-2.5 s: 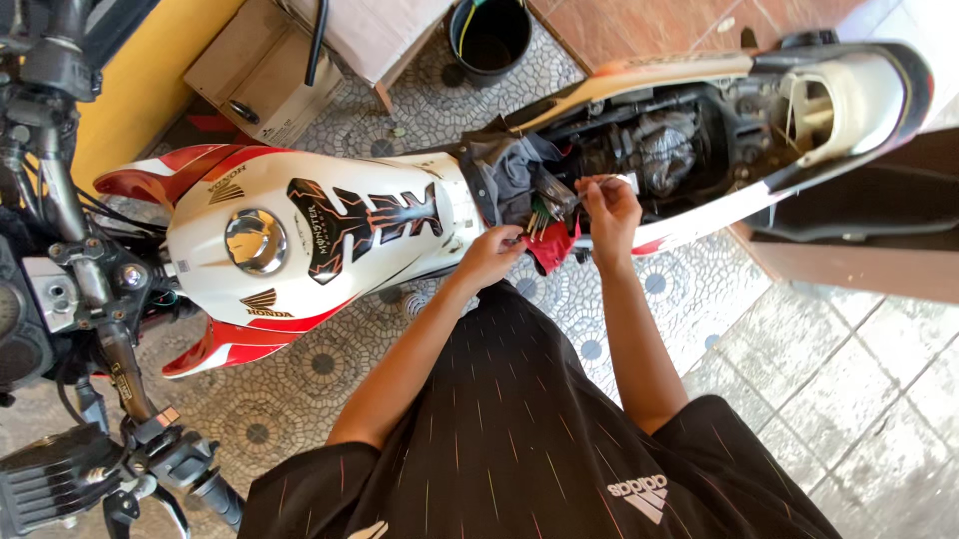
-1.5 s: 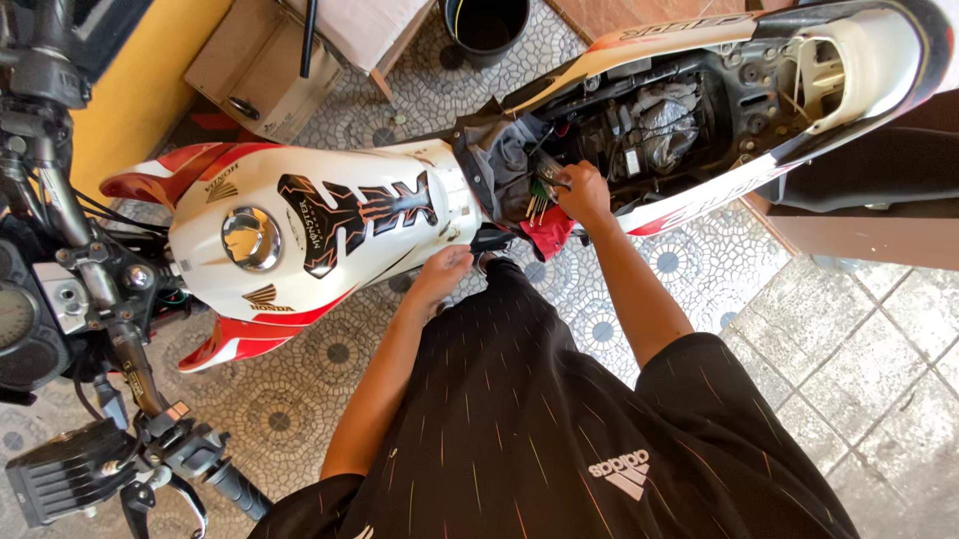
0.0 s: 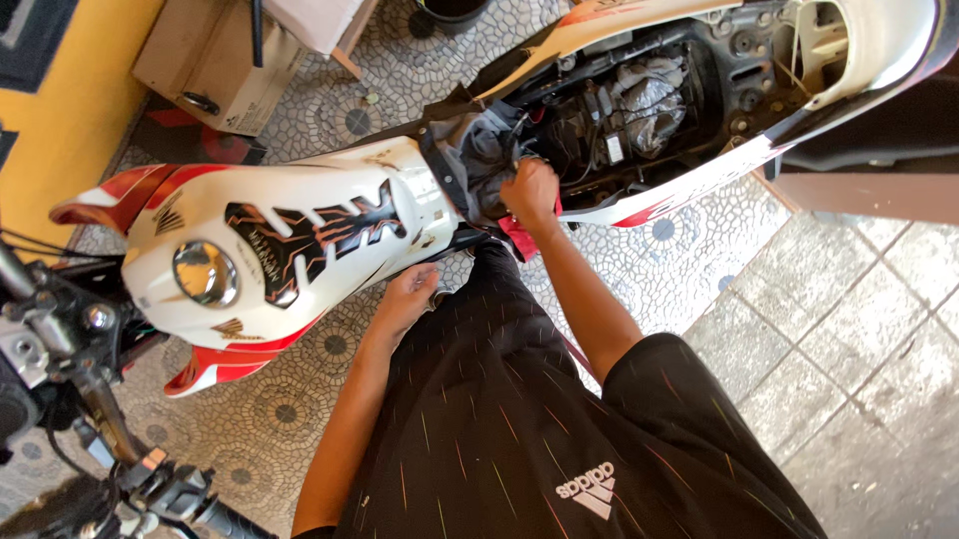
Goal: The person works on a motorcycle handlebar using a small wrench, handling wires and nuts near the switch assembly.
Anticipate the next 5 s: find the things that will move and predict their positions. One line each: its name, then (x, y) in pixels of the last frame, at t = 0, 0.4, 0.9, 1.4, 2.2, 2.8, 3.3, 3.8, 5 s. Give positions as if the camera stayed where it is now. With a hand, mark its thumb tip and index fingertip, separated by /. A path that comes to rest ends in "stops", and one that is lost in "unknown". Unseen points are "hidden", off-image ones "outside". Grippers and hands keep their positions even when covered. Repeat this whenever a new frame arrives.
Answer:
small silver wrench: hidden hidden hidden hidden (427, 351) outside (151, 460) (161, 445) (127, 521)
left hand: (436, 278)/(437, 269) (508, 170)/(493, 166) (507, 204)/(498, 197) (511, 196)/(502, 191) (415, 356)/(445, 334) outside (146, 524)/(131, 520) (138, 517)/(120, 519) (152, 531)/(152, 519)
right hand: (512, 181)/(521, 175) (491, 225)/(493, 207) (551, 198)/(541, 189) (547, 189)/(547, 186) (453, 377)/(462, 381) outside (161, 458)/(173, 457) (163, 447)/(167, 448) (129, 530)/(126, 520)

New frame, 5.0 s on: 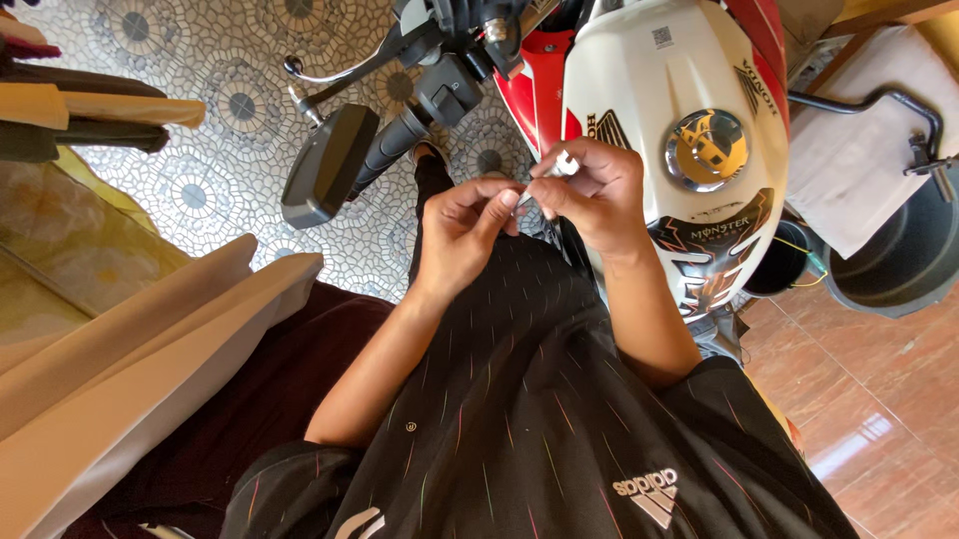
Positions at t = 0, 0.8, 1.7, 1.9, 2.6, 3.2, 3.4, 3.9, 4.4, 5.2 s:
small silver wrench: (545, 180) (504, 166) (461, 107) (461, 107) (457, 128) (454, 126) (465, 111) (458, 119) (460, 118) (472, 119)
left hand: (515, 197)/(524, 192) (505, 211)/(495, 188) (450, 181)/(433, 136) (454, 183)/(431, 130) (455, 190)/(435, 134) (452, 199)/(432, 146) (454, 199)/(435, 149) (457, 200)/(438, 151) (396, 175)/(352, 159) (399, 165)/(352, 143)
right hand: (538, 185)/(542, 172) (509, 154)/(497, 156) (449, 110)/(442, 108) (453, 112)/(443, 106) (452, 131)/(455, 137) (458, 123)/(467, 119) (458, 119)/(471, 114) (451, 122)/(452, 112) (454, 124)/(458, 147) (469, 125)/(465, 147)

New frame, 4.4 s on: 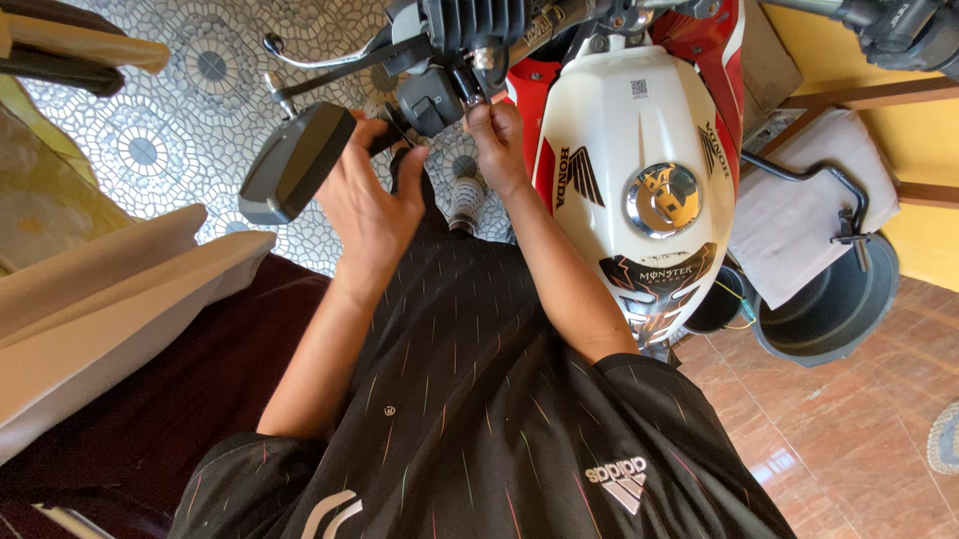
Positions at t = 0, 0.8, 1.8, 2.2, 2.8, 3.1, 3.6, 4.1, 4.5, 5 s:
small silver wrench: (482, 106) (493, 109) (469, 122) (473, 121) (467, 123) (478, 116) (474, 121) (484, 110) (475, 119) (476, 129)
left hand: (422, 150)/(383, 125) (421, 141)/(379, 109) (419, 140)/(373, 106) (421, 141)/(374, 102) (421, 140)/(375, 100) (420, 143)/(376, 102) (427, 149)/(377, 109) (473, 137)/(409, 73) (474, 176)/(455, 160) (467, 144)/(484, 144)
right hand: (477, 111)/(473, 135) (490, 115)/(480, 136) (467, 133)/(457, 146) (470, 127)/(460, 135) (466, 120)/(451, 124) (466, 120)/(456, 129) (469, 127)/(454, 133) (469, 130)/(470, 117) (458, 141)/(467, 111) (462, 153)/(477, 123)

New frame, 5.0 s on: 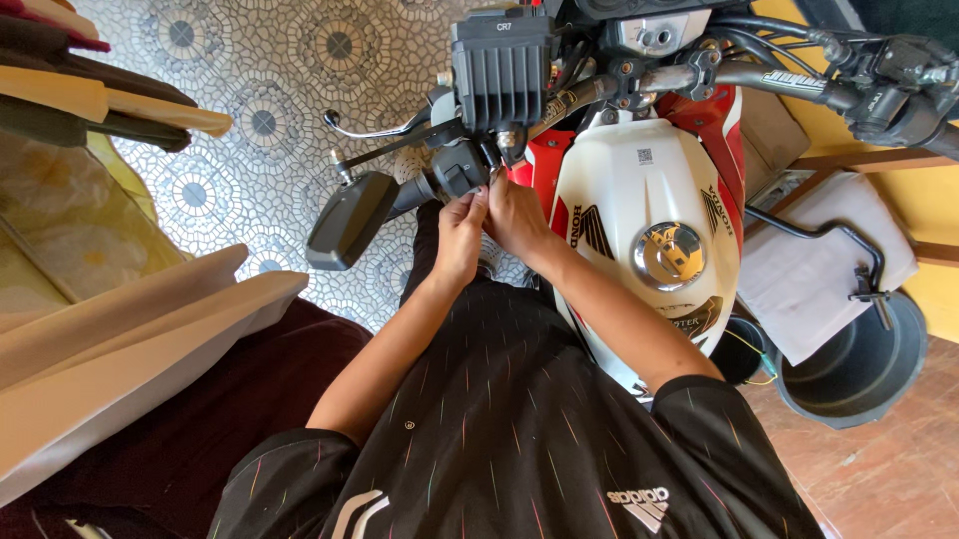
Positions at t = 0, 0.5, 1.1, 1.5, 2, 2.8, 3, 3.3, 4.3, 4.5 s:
small silver wrench: (493, 178) (492, 184) (487, 175) (497, 166) (510, 157) (529, 142) (516, 152) stops
left hand: (485, 190)/(500, 190) (482, 197)/(495, 192) (478, 189)/(496, 199) (488, 178)/(497, 173) (494, 172)/(497, 169) (499, 170)/(514, 157) (500, 168)/(520, 157) (498, 168)/(517, 159) (501, 160)/(519, 152) (498, 159)/(516, 151)
right hand: (481, 199)/(493, 173) (484, 191)/(492, 181) (481, 191)/(490, 172) (477, 187)/(491, 168) (486, 170)/(499, 146) (500, 162)/(523, 140) (497, 166)/(517, 143) (494, 155)/(501, 140) (499, 165)/(508, 143) (493, 165)/(503, 140)

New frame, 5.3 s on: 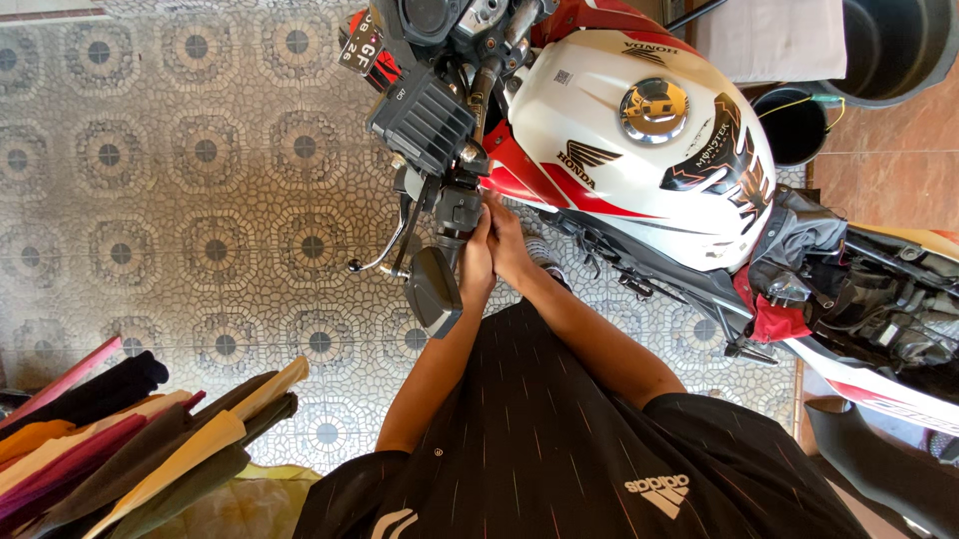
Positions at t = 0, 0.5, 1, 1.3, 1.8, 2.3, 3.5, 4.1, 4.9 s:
small silver wrench: (485, 199) (481, 201) (487, 186) (482, 190) (484, 190) (482, 172) (483, 176) (492, 163) (497, 154)
left hand: (483, 212)/(488, 196) (480, 211)/(486, 199) (483, 203)/(482, 198) (486, 202)/(479, 187) (490, 200)/(493, 187) (490, 186)/(486, 170) (495, 213)/(488, 213) (465, 236)/(445, 213) (484, 229)/(464, 215)
right hand: (479, 218)/(470, 206) (472, 215)/(467, 211) (486, 204)/(475, 187) (494, 195)/(487, 185) (498, 196)/(487, 186) (498, 160)/(494, 154) (482, 178)/(478, 190) (492, 167)/(489, 181) (503, 156)/(487, 170)

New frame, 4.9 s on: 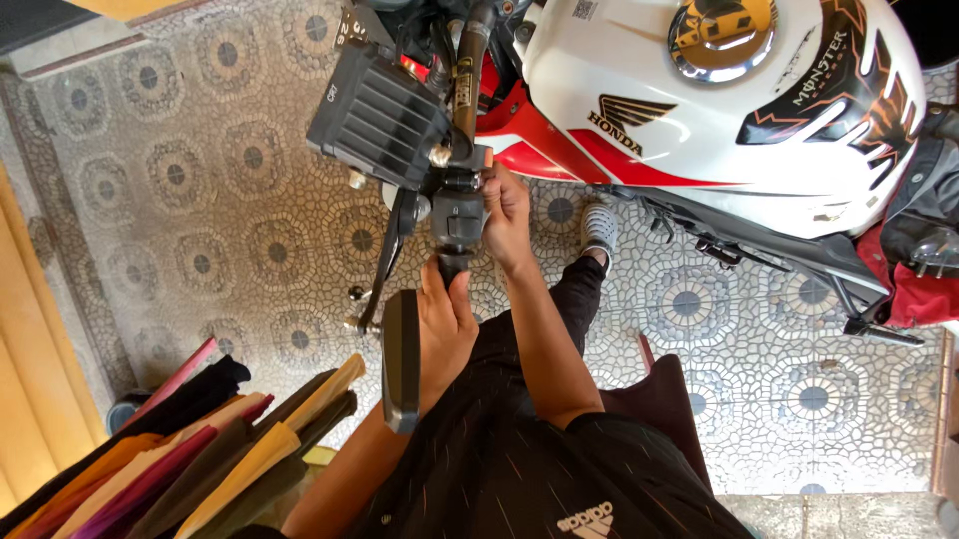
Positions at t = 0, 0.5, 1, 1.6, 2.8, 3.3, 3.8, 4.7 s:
small silver wrench: (489, 174) (488, 162) (490, 172) (494, 180) (527, 221) (495, 234) (483, 182) (469, 169)
left hand: (466, 273)/(445, 256) (464, 273)/(443, 259) (462, 275)/(439, 254) (463, 287)/(437, 262) (458, 285)/(429, 261) (468, 286)/(460, 274) (482, 302)/(471, 289) (471, 301)/(437, 261)
right hand: (492, 178)/(481, 192) (490, 180)/(476, 188) (484, 186)/(478, 190) (488, 188)/(476, 179) (498, 210)/(497, 208) (504, 236)/(509, 233) (498, 178)/(508, 184) (490, 135)/(477, 147)

